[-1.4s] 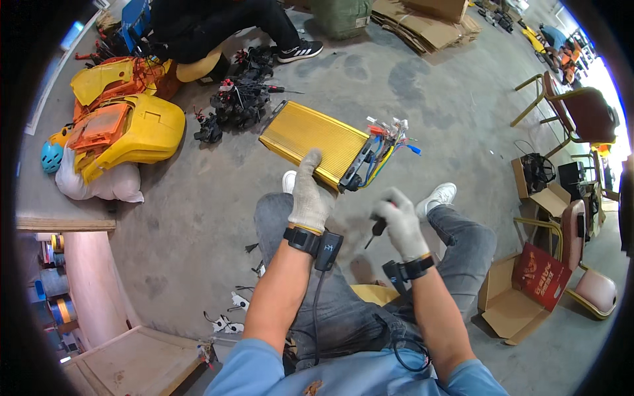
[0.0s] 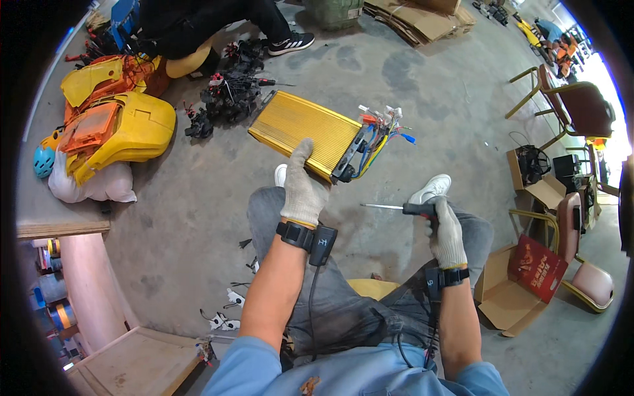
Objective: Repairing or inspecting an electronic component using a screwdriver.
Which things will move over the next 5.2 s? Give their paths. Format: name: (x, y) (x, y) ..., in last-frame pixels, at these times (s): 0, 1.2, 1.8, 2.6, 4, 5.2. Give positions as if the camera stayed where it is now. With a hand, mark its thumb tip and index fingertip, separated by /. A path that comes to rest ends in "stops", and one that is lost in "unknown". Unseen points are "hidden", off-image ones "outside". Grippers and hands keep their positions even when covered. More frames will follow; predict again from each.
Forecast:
black and red screwdriver: (408, 209) (385, 209) (384, 211) (384, 211) (391, 216) (341, 206)
right hand: (438, 199)/(429, 202) (419, 214)/(409, 209) (407, 224)/(404, 211) (409, 225)/(405, 213) (412, 228)/(404, 221) (337, 190)/(336, 190)

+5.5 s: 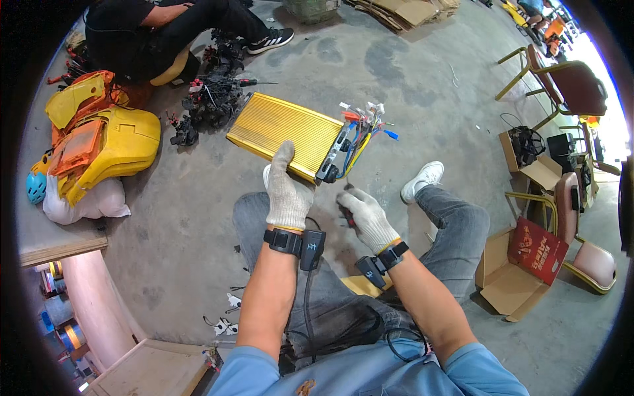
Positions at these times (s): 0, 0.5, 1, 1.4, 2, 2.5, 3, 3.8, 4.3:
gold motor controller with wires: (289, 137) (285, 139) (301, 135) (285, 139) (278, 141) (268, 138) (264, 143) (270, 141) (275, 139)
black and red screwdriver: (347, 208) (382, 217) (407, 214) (411, 212) (388, 229) (377, 238) (354, 240) (367, 240) (371, 240)
left hand: (288, 144)/(295, 137) (283, 148)/(291, 143) (297, 141)/(306, 135) (281, 144)/(290, 137) (271, 147)/(283, 140) (263, 143)/(276, 135) (259, 149)/(274, 137) (269, 146)/(277, 137) (273, 145)/(284, 135)
right hand: (342, 196)/(338, 198) (379, 205)/(376, 211) (401, 209)/(401, 202) (410, 204)/(408, 196) (387, 224)/(388, 216) (372, 233)/(372, 225) (346, 235)/(346, 236) (359, 235)/(362, 224) (365, 237)/(365, 234)

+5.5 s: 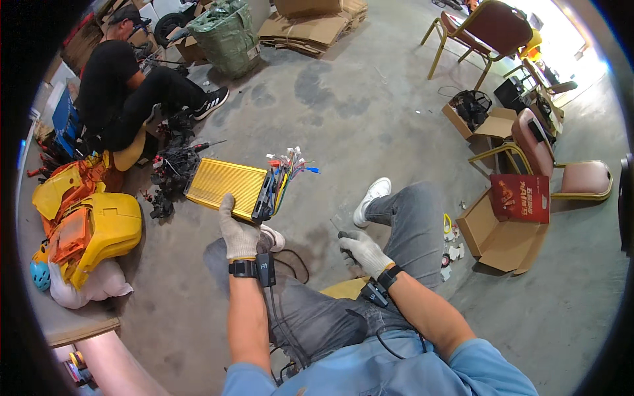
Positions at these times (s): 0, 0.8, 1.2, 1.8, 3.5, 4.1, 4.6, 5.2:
gold motor controller with wires: (229, 189) (234, 188) (232, 188) (230, 187) (233, 189) (250, 182) (248, 191) (245, 191)
black and red screwdriver: (344, 239) (347, 242) (351, 239) (354, 247) (330, 229) (357, 229) (322, 240) (320, 240)
left hand: (228, 195)/(236, 188) (233, 192)/(238, 185) (230, 192)/(235, 185) (225, 193)/(234, 180) (230, 198)/(239, 188) (248, 186)/(255, 178) (245, 194)/(250, 189) (245, 194)/(249, 189)
right hand: (341, 242)/(340, 241) (346, 242)/(344, 240) (350, 243)/(348, 239) (349, 246)/(347, 244) (333, 235)/(327, 231) (368, 245)/(357, 234) (339, 254)/(327, 241) (337, 251)/(326, 237)

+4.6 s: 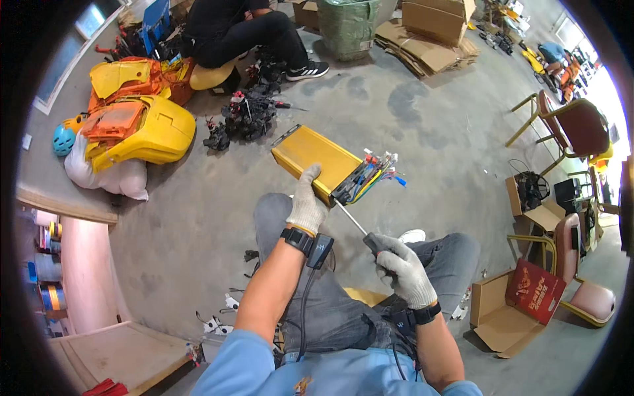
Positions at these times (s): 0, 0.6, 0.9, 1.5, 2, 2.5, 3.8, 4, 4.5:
gold motor controller with wires: (319, 163) (317, 162) (317, 161) (319, 161) (317, 162) (306, 161) (314, 163) stops
black and red screwdriver: (369, 240) (368, 238) (364, 238) (365, 238) (362, 238) (348, 238) (363, 235) (364, 235) (366, 229)
right hand: (381, 259)/(372, 242) (380, 255)/(372, 238) (378, 254)/(369, 238) (379, 254)/(369, 238) (377, 255)/(367, 240) (362, 251)/(349, 248) (383, 239)/(368, 235) (391, 239)/(375, 242) (388, 235)/(378, 233)

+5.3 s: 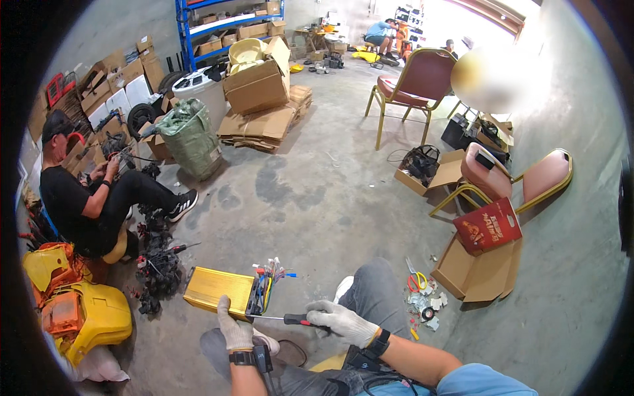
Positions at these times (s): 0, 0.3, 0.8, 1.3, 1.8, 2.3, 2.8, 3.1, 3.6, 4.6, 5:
right hand: (310, 314)/(307, 310) (308, 307)/(306, 307) (309, 319)/(309, 302) (317, 309)/(314, 298) (320, 305)/(312, 301) (318, 305)/(311, 299) (319, 300)/(312, 300) (319, 306)/(314, 301) (318, 304)/(313, 301) (312, 316)/(307, 310) (316, 311)/(310, 310)

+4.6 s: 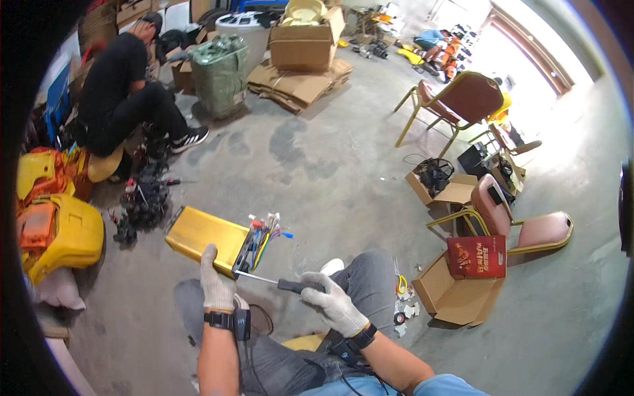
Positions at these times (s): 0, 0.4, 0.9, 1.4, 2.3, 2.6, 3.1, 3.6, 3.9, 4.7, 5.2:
black and red screwdriver: (282, 284) (285, 281) (284, 284) (292, 279) (302, 283) (319, 265) (276, 262) (269, 256) (286, 259) (334, 249) (336, 237)
left hand: (212, 244)/(218, 238) (215, 240)/(221, 235) (212, 245)/(218, 239) (220, 237)/(221, 232) (221, 238)/(221, 234) (220, 236)/(222, 232) (221, 236)/(221, 236) (222, 236)/(219, 236) (217, 237)/(218, 233) (218, 241)/(226, 240) (217, 243)/(221, 239)
right hand: (308, 288)/(302, 280) (313, 283)/(305, 281) (308, 290)/(303, 281) (316, 283)/(311, 274) (328, 287)/(322, 276) (326, 290)/(313, 277) (254, 267)/(254, 267) (247, 263)/(251, 266) (268, 266)/(268, 266) (319, 260)/(323, 259) (320, 238)/(322, 240)

